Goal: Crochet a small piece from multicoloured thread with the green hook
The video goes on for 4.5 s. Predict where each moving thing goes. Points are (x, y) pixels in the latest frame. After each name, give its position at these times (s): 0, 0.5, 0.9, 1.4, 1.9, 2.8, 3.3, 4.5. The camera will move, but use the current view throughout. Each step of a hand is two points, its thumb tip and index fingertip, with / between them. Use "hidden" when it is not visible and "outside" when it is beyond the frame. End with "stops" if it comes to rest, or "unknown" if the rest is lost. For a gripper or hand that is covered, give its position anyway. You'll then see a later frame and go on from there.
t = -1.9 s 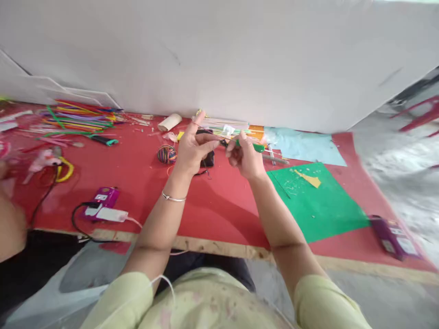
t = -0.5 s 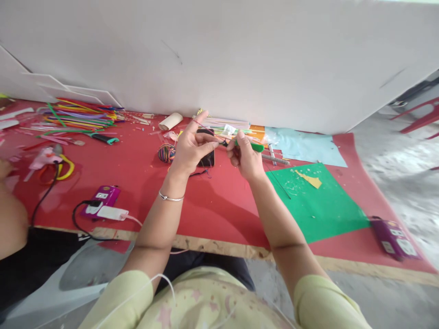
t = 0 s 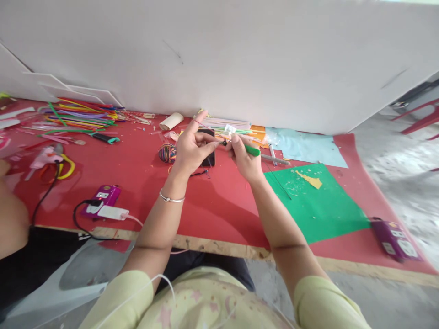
small multicoloured crochet piece: (222, 143) (225, 142) (224, 145) (222, 150) (219, 154) (218, 154) (218, 154) (215, 157)
left hand: (224, 142)/(209, 110) (221, 143)/(214, 114) (221, 147)/(215, 118) (218, 153)/(220, 126) (218, 156)/(223, 132) (216, 156)/(222, 133) stops
right hand: (235, 135)/(228, 152) (252, 135)/(228, 146) (254, 127)/(232, 151) (244, 131)/(234, 155) (234, 141)/(231, 157) (237, 136)/(230, 154) (237, 135)/(231, 154) (231, 144)/(228, 160)

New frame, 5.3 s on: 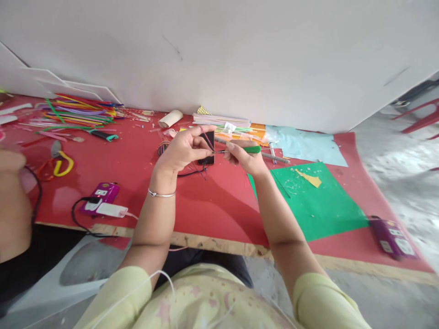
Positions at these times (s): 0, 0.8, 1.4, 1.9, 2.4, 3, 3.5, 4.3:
green crochet hook: (248, 150) (243, 158) (234, 166) (239, 166) (241, 164) (243, 151) (247, 158) (250, 154)
small multicoloured crochet piece: (213, 153) (212, 151) (213, 143) (214, 145) (210, 146) (215, 145) (223, 144) (210, 149)
left hand: (213, 154)/(217, 130) (213, 152)/(214, 126) (214, 144)/(205, 108) (214, 147)/(219, 120) (208, 148)/(215, 127) (217, 146)/(218, 122) (223, 144)/(223, 118) (206, 149)/(217, 134)
right hand: (227, 142)/(225, 158) (223, 151)/(227, 163) (218, 151)/(218, 150) (218, 164)/(217, 153) (220, 161)/(217, 152) (229, 138)/(218, 152) (236, 147)/(224, 150) (230, 151)/(225, 159)

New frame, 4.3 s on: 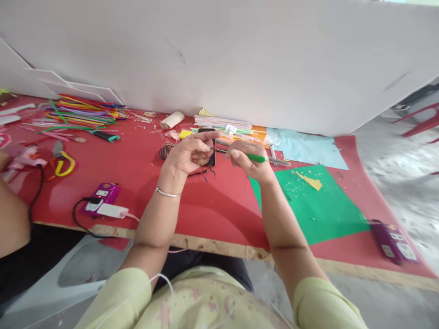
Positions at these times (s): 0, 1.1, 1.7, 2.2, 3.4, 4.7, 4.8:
small multicoloured crochet piece: (212, 151) (229, 148) (218, 149) (225, 148) (227, 148) (221, 151) (219, 150)
left hand: (208, 151)/(219, 137) (227, 146)/(230, 128) (217, 149)/(226, 134) (224, 145)/(222, 128) (226, 147)/(226, 134) (219, 146)/(222, 137) (218, 146)/(220, 137)
right hand: (233, 153)/(227, 161) (247, 139)/(231, 150) (239, 145)/(227, 153) (243, 140)/(225, 152) (238, 157)/(229, 149) (229, 163)/(227, 146) (225, 162)/(227, 144)

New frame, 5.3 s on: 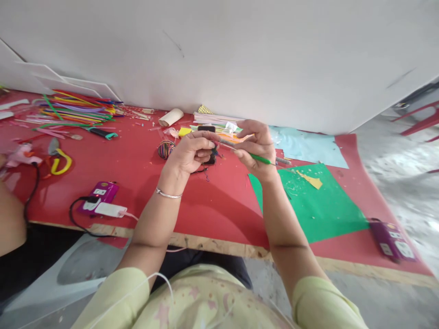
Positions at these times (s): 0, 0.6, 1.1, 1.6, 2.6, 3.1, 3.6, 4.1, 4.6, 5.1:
green crochet hook: (259, 158) (256, 149) (249, 145) (250, 145) (249, 144) (250, 145) (250, 143) (257, 140) (255, 144) (253, 146)
small multicoloured crochet piece: (215, 150) (219, 144) (223, 144) (223, 144) (222, 143) (223, 145) (222, 144) (221, 143) (218, 138) (219, 138)
left hand: (214, 147)/(217, 140) (219, 141)/(219, 134) (223, 142)/(222, 136) (224, 143)/(224, 137) (222, 141)/(221, 136) (225, 143)/(224, 138) (222, 142)/(222, 136) (220, 140)/(221, 134) (217, 135)/(213, 127) (219, 133)/(213, 128)
right hand: (233, 154)/(229, 152) (243, 138)/(232, 131) (228, 143)/(227, 144) (227, 143)/(228, 144) (226, 143)/(226, 145) (228, 144)/(226, 144) (226, 144)/(227, 146) (242, 134)/(231, 143) (250, 134)/(236, 137) (247, 136)/(233, 136)

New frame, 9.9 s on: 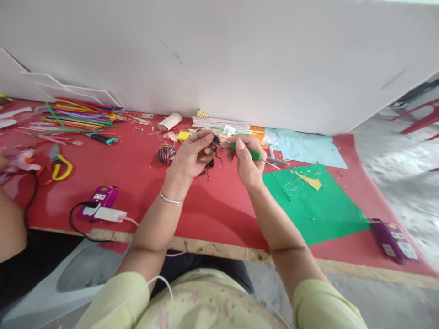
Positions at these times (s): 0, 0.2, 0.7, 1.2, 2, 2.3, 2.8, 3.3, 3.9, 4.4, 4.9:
green crochet hook: (246, 151) (246, 150) (244, 148) (247, 150) (254, 148) (247, 146) (244, 147) (245, 150) (239, 157) (243, 144) (248, 145)
small multicoloured crochet piece: (216, 142) (217, 143) (216, 146) (213, 148) (216, 159) (222, 147) (220, 144) (222, 145) (223, 143) (227, 144) (230, 153)
left hand: (217, 135)/(211, 133) (218, 135)/(213, 135) (218, 139)/(214, 135) (212, 144)/(212, 134) (216, 154)/(220, 147) (222, 147)/(220, 133) (223, 144)/(217, 129) (223, 140)/(219, 129) (225, 141)/(217, 121) (225, 146)/(224, 129) (228, 155)/(230, 139)
right hand: (238, 142)/(228, 141) (237, 141)/(229, 142) (238, 140)/(227, 139) (233, 149)/(228, 145) (243, 144)/(232, 151) (239, 136)/(230, 141) (236, 136)/(229, 139) (236, 142)/(229, 139) (224, 150)/(223, 144) (239, 134)/(227, 140) (242, 138)/(234, 145)

